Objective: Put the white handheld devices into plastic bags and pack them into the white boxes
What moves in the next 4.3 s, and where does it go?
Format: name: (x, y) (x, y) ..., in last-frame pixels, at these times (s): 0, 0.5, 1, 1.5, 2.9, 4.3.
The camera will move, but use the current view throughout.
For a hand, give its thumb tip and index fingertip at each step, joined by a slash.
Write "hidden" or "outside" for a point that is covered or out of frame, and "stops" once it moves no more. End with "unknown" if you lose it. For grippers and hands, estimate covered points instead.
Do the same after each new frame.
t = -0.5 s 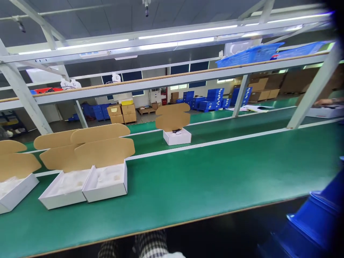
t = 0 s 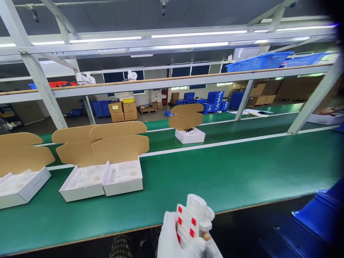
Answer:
white device with red pads and black cord: (192, 221) (172, 219) (163, 212) (152, 205) (147, 180) (127, 181)
left hand: (201, 234)/(188, 221) (151, 224)/(162, 214) (139, 219)/(152, 209) (128, 215)/(141, 204) (129, 165)/(126, 161) (122, 199)/(127, 197)

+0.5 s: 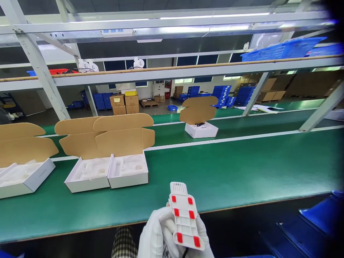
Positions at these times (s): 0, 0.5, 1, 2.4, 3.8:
white device with red pads and black cord: (184, 216) (174, 209) (162, 202) (155, 175) (134, 176)
left hand: (164, 222)/(173, 211) (150, 216)/(162, 206) (139, 212)/(151, 200) (134, 159)/(131, 155) (130, 194)/(135, 192)
right hand: (187, 215)/(174, 209) (177, 208)/(169, 208) (167, 199)/(155, 203) (156, 181)/(150, 185) (142, 179)/(136, 191)

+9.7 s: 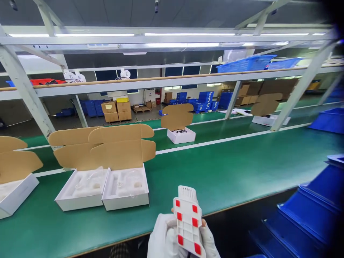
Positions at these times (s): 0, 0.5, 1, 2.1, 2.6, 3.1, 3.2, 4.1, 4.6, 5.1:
white device with red pads and black cord: (188, 221) (176, 220) (172, 217) (148, 193) (148, 206) (146, 202) (146, 201) (143, 196) (139, 187) (143, 187)
clear plastic bag: (128, 182) (128, 182) (128, 182) (128, 182) (128, 182) (128, 182) (132, 182) (142, 177) (138, 176) (145, 183)
right hand: (198, 218)/(178, 215) (183, 216)/(167, 212) (179, 211)/(161, 213) (153, 201)/(156, 190) (147, 208)/(147, 206) unknown

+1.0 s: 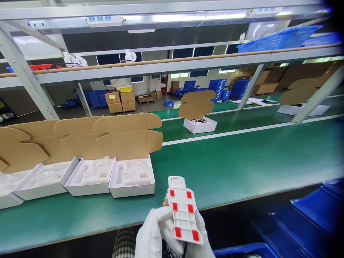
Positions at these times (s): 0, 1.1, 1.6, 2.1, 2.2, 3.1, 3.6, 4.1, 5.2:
white device with red pads and black cord: (182, 210) (156, 185) (157, 197) (154, 193) (154, 193) (150, 187) (146, 178) (151, 178) (144, 189)
clear plastic bag: (134, 172) (134, 172) (134, 172) (134, 172) (138, 172) (149, 168) (145, 167) (152, 174) (145, 185)
left hand: (163, 217)/(171, 213) (147, 181)/(170, 187) (149, 190)/(159, 184) (140, 177)/(133, 166) (137, 172)/(129, 161) (133, 187)/(138, 184) (137, 189)/(138, 191) (141, 193)/(142, 197) (138, 179)/(156, 181)
right hand: (191, 205)/(170, 205) (163, 193)/(164, 181) (156, 200)/(156, 198) unknown

